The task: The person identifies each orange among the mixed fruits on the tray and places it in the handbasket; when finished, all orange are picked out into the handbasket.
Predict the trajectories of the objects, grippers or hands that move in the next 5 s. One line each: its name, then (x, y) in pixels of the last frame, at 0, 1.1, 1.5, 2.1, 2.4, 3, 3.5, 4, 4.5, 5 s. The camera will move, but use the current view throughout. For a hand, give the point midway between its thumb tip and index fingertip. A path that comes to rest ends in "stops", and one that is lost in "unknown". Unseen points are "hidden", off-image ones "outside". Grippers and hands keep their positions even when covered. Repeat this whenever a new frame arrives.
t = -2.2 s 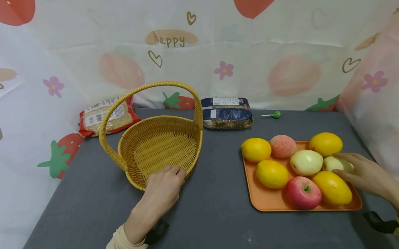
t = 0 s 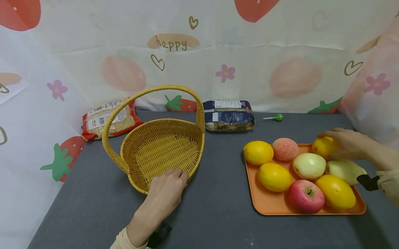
yellow-orange citrus fruit: (327, 147) (232, 129) (192, 142) (177, 145) (177, 147) (182, 145) (179, 144) (177, 143) stops
right hand: (309, 146) (226, 131) (187, 147) (172, 148) (171, 147) (176, 144) (176, 142) (176, 141) (181, 138) (213, 134)

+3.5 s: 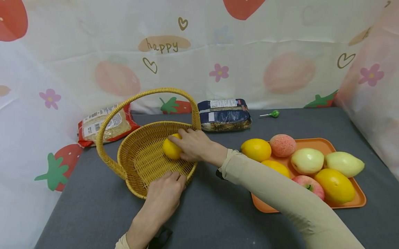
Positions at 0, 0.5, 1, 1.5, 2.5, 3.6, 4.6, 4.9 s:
yellow-orange citrus fruit: (256, 149) (256, 149) (256, 149) (256, 149) (256, 149) (254, 152) (212, 137) (190, 143)
right hand: (173, 144) (173, 143) (178, 140) (209, 135) (240, 140) (242, 149) (206, 138) (186, 144)

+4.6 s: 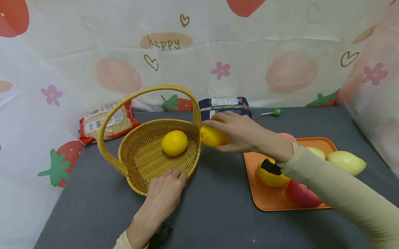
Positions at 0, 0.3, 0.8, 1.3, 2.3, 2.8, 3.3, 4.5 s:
yellow-orange citrus fruit: (214, 136) (192, 141) (171, 153) (157, 157) (155, 162) stops
right hand: (207, 136) (187, 142) (168, 153) (156, 155) (153, 160) (158, 158) (158, 157) (162, 154)

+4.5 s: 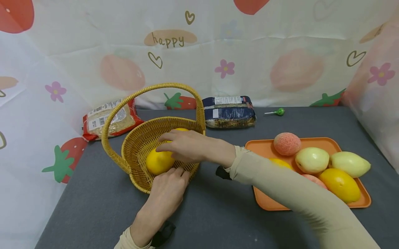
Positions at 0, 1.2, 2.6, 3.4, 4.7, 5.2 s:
yellow-orange citrus fruit: (281, 164) (281, 164) (274, 172) (274, 172) (249, 148) (208, 138)
right hand: (165, 152) (276, 154) (260, 173) (261, 173) (238, 155) (204, 147)

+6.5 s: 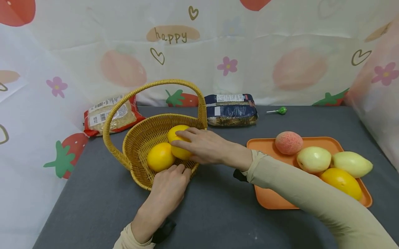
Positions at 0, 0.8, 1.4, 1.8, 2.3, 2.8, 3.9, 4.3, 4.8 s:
yellow-orange citrus fruit: (182, 149) (183, 153) (180, 156) (178, 157) (170, 162) stops
right hand: (180, 150) (181, 150) (181, 151) (181, 151) (177, 154) (175, 156) (200, 149) (240, 145) (303, 150)

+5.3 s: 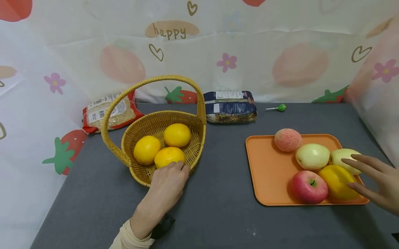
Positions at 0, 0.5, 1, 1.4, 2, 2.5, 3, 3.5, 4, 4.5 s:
yellow-orange citrus fruit: (339, 183) (340, 183) (339, 182) (339, 182) (339, 182) (339, 182) (344, 173) (333, 156) (316, 146) (294, 140)
right hand: (326, 166) (324, 176) (323, 176) (323, 178) (323, 178) (323, 177) (327, 168) (324, 154) (307, 146) (286, 141)

